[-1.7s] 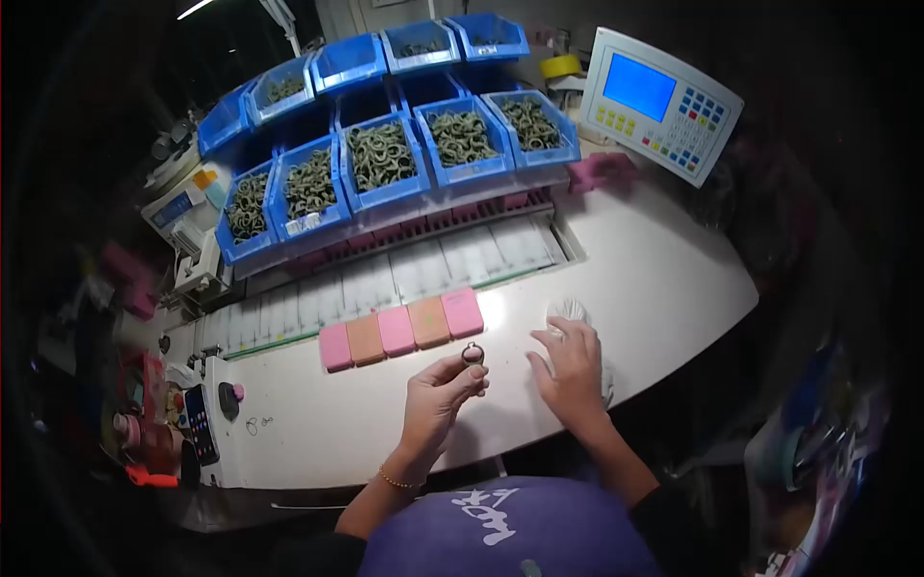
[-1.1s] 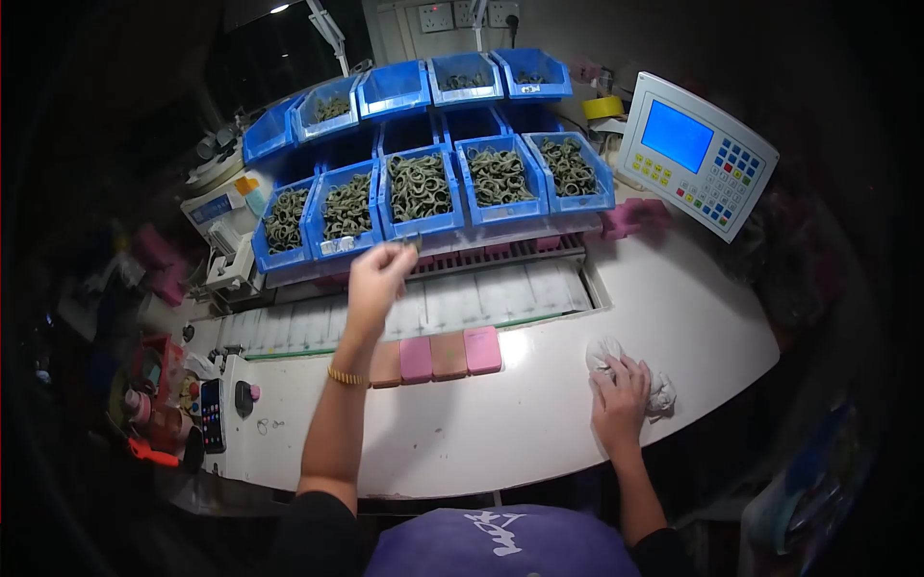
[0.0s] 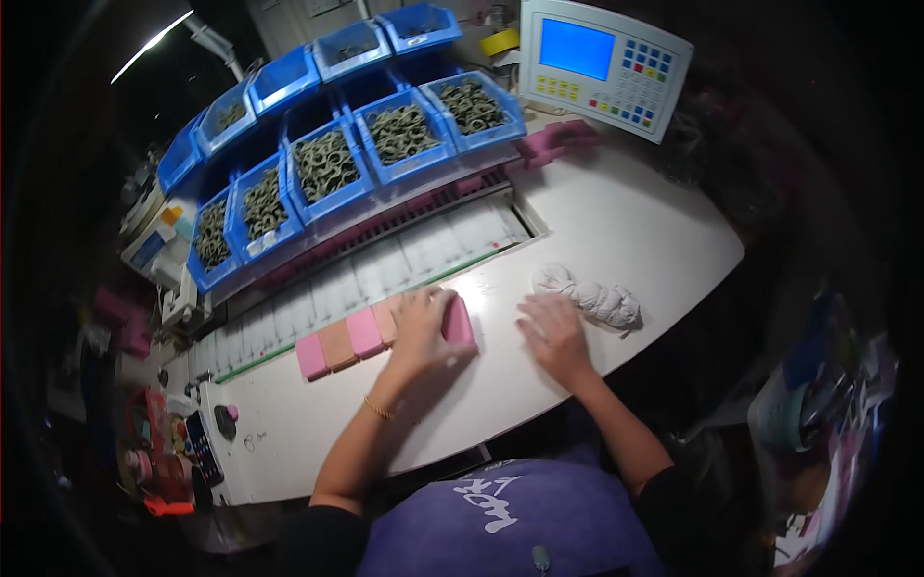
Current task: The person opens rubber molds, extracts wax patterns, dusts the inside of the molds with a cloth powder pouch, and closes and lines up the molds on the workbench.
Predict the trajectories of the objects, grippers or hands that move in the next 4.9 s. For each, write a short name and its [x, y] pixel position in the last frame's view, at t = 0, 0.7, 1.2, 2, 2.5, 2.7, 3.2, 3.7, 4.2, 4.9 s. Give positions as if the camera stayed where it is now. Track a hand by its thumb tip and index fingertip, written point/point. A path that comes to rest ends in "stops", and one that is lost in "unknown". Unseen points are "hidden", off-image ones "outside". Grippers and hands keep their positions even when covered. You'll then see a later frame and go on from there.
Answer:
white cloth powder pouch: [589, 297] [589, 297] [589, 297] [589, 297] [589, 297] [589, 297] [566, 300] [444, 352] [559, 311] [559, 311]
pink rubber mold: [456, 325] [462, 362] [459, 363] [459, 364] [434, 364] [442, 363] [453, 367] [453, 389] [451, 363] [450, 387]
green forked wax pattern: hidden hidden [443, 364] [454, 360] [461, 358] [472, 357] [493, 330] stops
left hand: [471, 349]/[453, 295] [483, 380]/[460, 345] [456, 379]/[436, 348] [471, 382]/[461, 349] [405, 362]/[387, 344] [460, 378]/[412, 340] [482, 402]/[419, 336] [473, 400]/[409, 336] [454, 383]/[401, 336] [455, 394]/[452, 378]
right hand: [522, 326]/[522, 310] [468, 372]/[462, 349] [489, 350]/[474, 340] [466, 364]/[470, 362] [470, 356]/[472, 367] [480, 356]/[472, 371] [574, 312]/[555, 281] [464, 380]/[437, 356] [475, 414]/[467, 344] [464, 391]/[456, 375]

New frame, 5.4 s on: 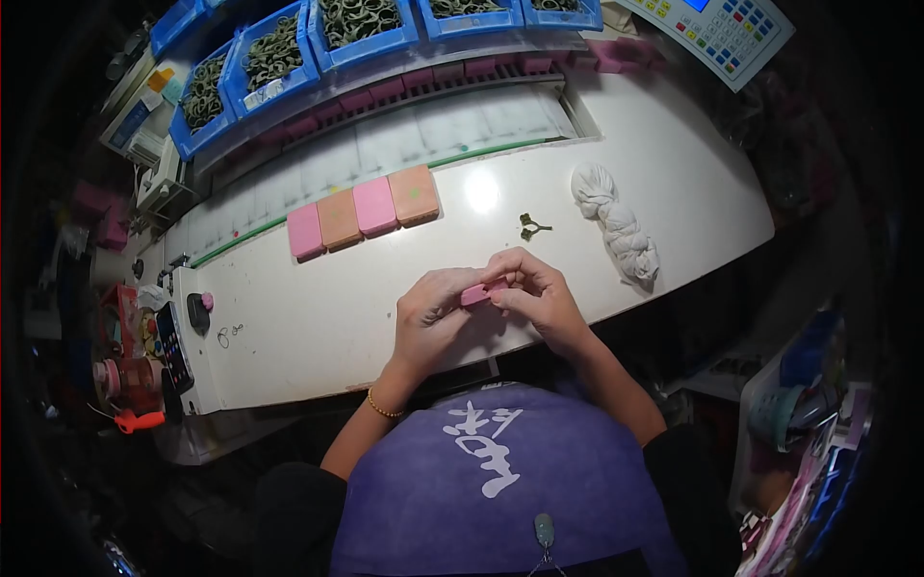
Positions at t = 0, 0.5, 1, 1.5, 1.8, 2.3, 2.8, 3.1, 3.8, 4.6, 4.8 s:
pink rubber mold: [482, 293] [482, 292] [491, 285] [502, 286] [509, 296] [498, 292] [384, 293] [295, 170] [259, 155] stops
green forked wax pattern: [533, 226] [533, 226] [533, 226] [533, 226] [533, 226] [533, 226] [533, 226] [532, 227] [486, 246] [434, 243] [459, 257]
left hand: [474, 303]/[482, 273] [477, 302]/[486, 276] [483, 304]/[487, 276] [484, 303]/[492, 277] [485, 307]/[501, 278] [491, 320]/[496, 269] [423, 303]/[393, 266] [320, 167]/[284, 162] [495, 267]/[497, 244] [437, 253]/[442, 263] [459, 263]/[461, 274]
right hand: [495, 300]/[485, 279] [484, 305]/[486, 291] [494, 290]/[484, 268] [491, 303]/[484, 271] [493, 280]/[486, 264] [503, 270]/[488, 256] [558, 242]/[560, 222] [547, 237]/[551, 233] [507, 271]/[516, 256] [734, 66]/[758, 65] [738, 42]/[760, 56]

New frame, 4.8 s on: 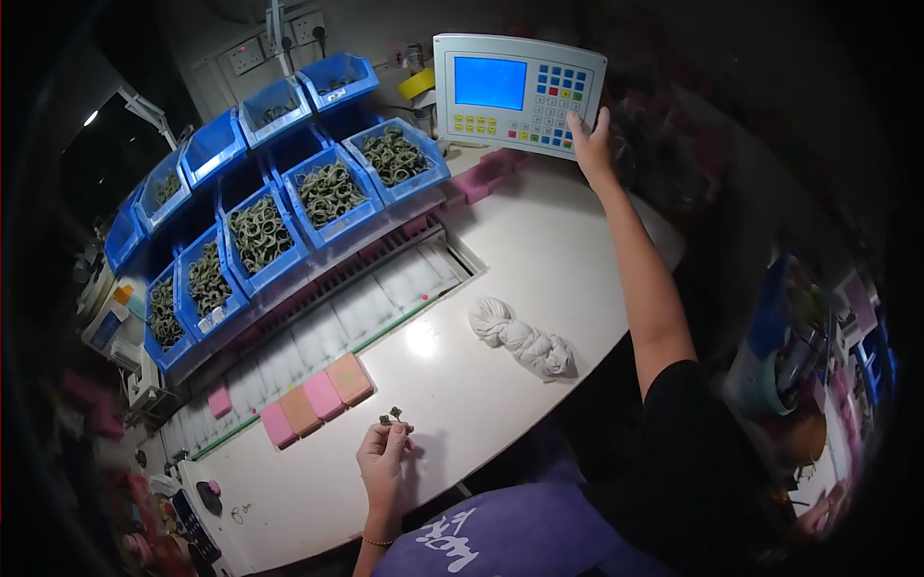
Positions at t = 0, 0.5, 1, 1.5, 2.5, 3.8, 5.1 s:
green forked wax pattern: [393, 420] [380, 408] [387, 417] [400, 428] [388, 437] [391, 452] [391, 484]
left hand: [394, 424]/[401, 431] [386, 417]/[395, 417] [398, 425]/[398, 431] [408, 434]/[413, 440] [385, 447]/[403, 454] [380, 452]/[384, 437] [390, 466]/[394, 473]
right hand: [565, 111]/[593, 105] [476, 295]/[484, 274] [406, 440]/[419, 437] [417, 448]/[426, 451] [427, 435]/[415, 430] [405, 455]/[405, 457] [411, 462]/[402, 458]

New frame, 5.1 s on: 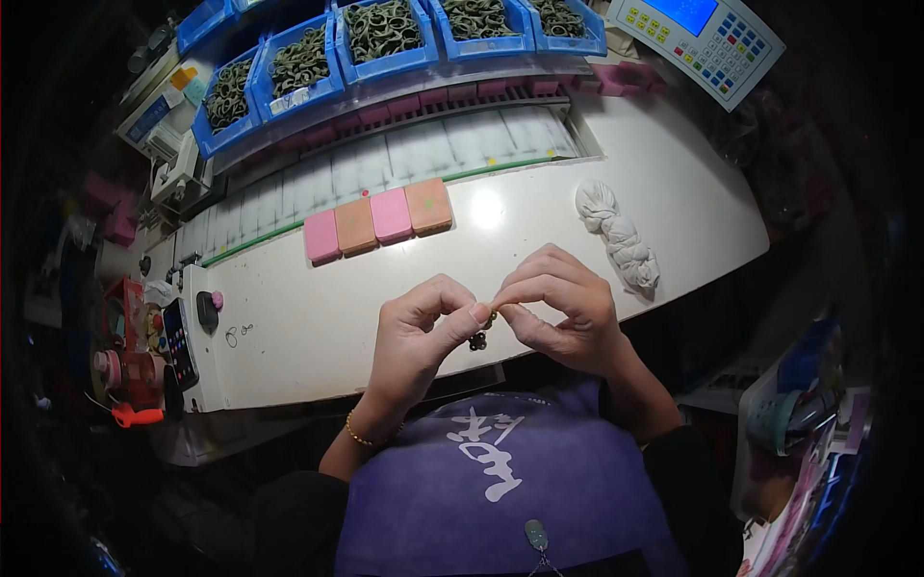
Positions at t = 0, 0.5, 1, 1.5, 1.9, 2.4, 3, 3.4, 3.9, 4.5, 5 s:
orange rubber mold: [429, 205] [429, 205] [429, 205] [429, 205] [429, 205] [435, 204] [493, 272] [494, 286] [482, 281] [514, 274] [482, 270]
green forked wax pattern: [481, 330] [477, 332] [476, 332] [486, 331] [433, 292] [407, 294] [380, 296] stops
green forked wax pattern: hidden hidden hidden hidden hidden hidden hidden hidden [459, 282] [487, 275] [508, 270]
left hand: [483, 307]/[478, 319] [481, 306]/[477, 318] [483, 307]/[478, 319] [493, 313]/[486, 325] [428, 290]/[426, 300] [447, 234]/[417, 182] [502, 299]/[482, 241] [506, 307]/[490, 259] [458, 298]/[445, 258] [520, 301]/[511, 256] [447, 267]/[433, 237]
right hand: [505, 312]/[501, 302] [503, 317]/[501, 306] [501, 318]/[505, 310] [515, 283]/[506, 273] [539, 276]/[527, 272] [531, 260]/[522, 251] [499, 297]/[500, 265] [509, 278]/[494, 267] [534, 271]/[536, 240] [520, 280]/[517, 276] [526, 276]/[526, 284]

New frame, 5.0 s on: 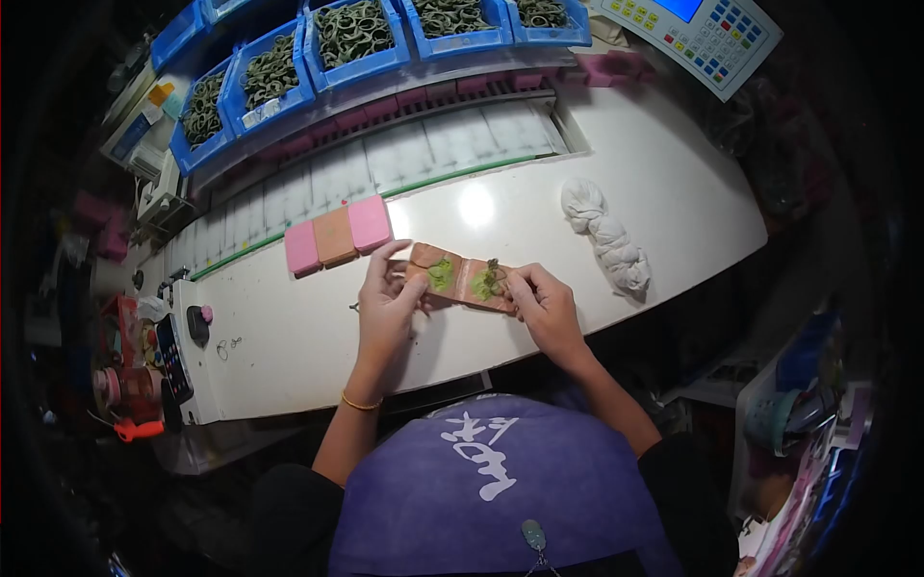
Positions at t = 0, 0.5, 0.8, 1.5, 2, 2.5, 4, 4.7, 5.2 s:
white cloth powder pouch: [605, 235] [588, 215] [566, 235] [551, 210] [582, 238] stops
orange rubber mold: [462, 278] [460, 283] [453, 281] [434, 283] [410, 347] [393, 344] [222, 227] stops
pink rubber mold: [370, 224] [370, 224] [370, 224] [370, 224] [370, 224] [370, 224] [462, 277] [457, 285] [476, 285]
green forked wax pattern: [491, 276] [527, 248] stops
green forked wax pattern: hidden hidden hidden hidden hidden hidden hidden [435, 288] [459, 285]
left hand: [426, 278]/[411, 246] [472, 313]/[430, 240] [473, 317]/[421, 233] [468, 311]/[416, 224] [460, 313]/[453, 296] [464, 335]/[452, 289] [468, 302]/[448, 257] [437, 307]/[420, 268] [465, 298]/[459, 259]
right hand: [509, 283]/[510, 290] [578, 229]/[587, 199] [573, 277]/[572, 233] [542, 277]/[528, 224] [496, 283]/[492, 272] [496, 290]/[489, 275] [460, 296]/[456, 260] [500, 273]/[487, 252] [489, 284]/[489, 263]

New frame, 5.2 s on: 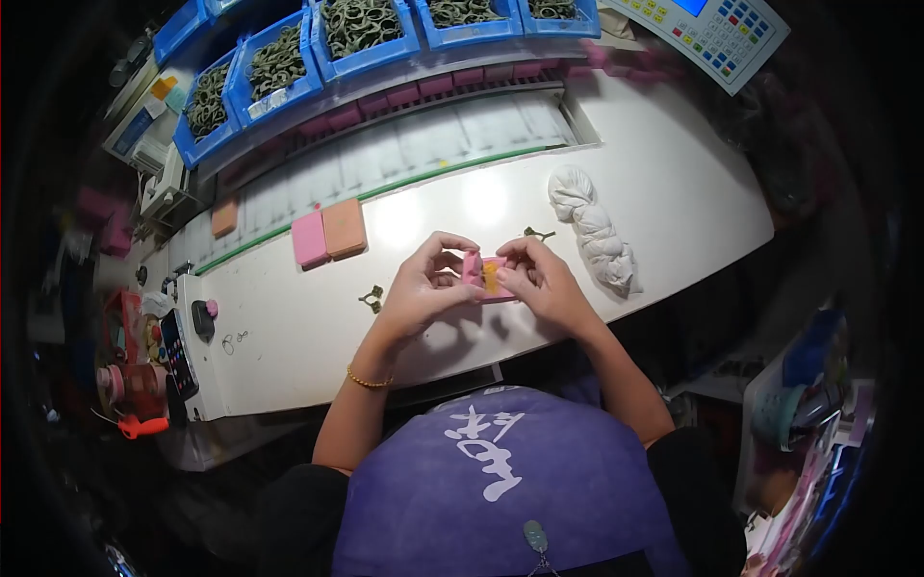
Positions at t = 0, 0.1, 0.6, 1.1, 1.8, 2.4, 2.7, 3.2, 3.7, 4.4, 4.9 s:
white cloth powder pouch: [592, 228] [592, 228] [592, 228] [592, 228] [480, 302] [612, 201] [635, 223] [635, 223] [635, 223] [635, 223] hidden
pink rubber mold: [488, 276] [489, 274] [480, 275] [469, 255] [459, 264] [469, 292] [456, 332] [458, 348] [443, 315] [331, 169] [293, 176]
green forked wax pattern: [470, 276] [475, 275] [497, 272] [518, 249] [537, 210] [537, 210] [537, 210] [537, 210] [537, 210] [547, 204] [539, 240]
left hand: [478, 289]/[471, 250] [490, 287]/[484, 249] [466, 278]/[457, 242] [493, 286]/[433, 208] [490, 321]/[426, 235] [455, 298]/[438, 252] [482, 365]/[460, 286] [466, 371]/[456, 328] [463, 337]/[447, 308] [344, 169]/[316, 152] [370, 229]/[320, 202]
right hand: [501, 275]/[501, 254] [497, 278]/[501, 263] [505, 271]/[507, 274] [534, 247]/[513, 260] [516, 339]/[481, 306] [585, 243]/[579, 198] [489, 320]/[463, 279] [482, 374]/[457, 333] [505, 298]/[500, 272] [561, 209]/[564, 208] [559, 249]/[560, 238]

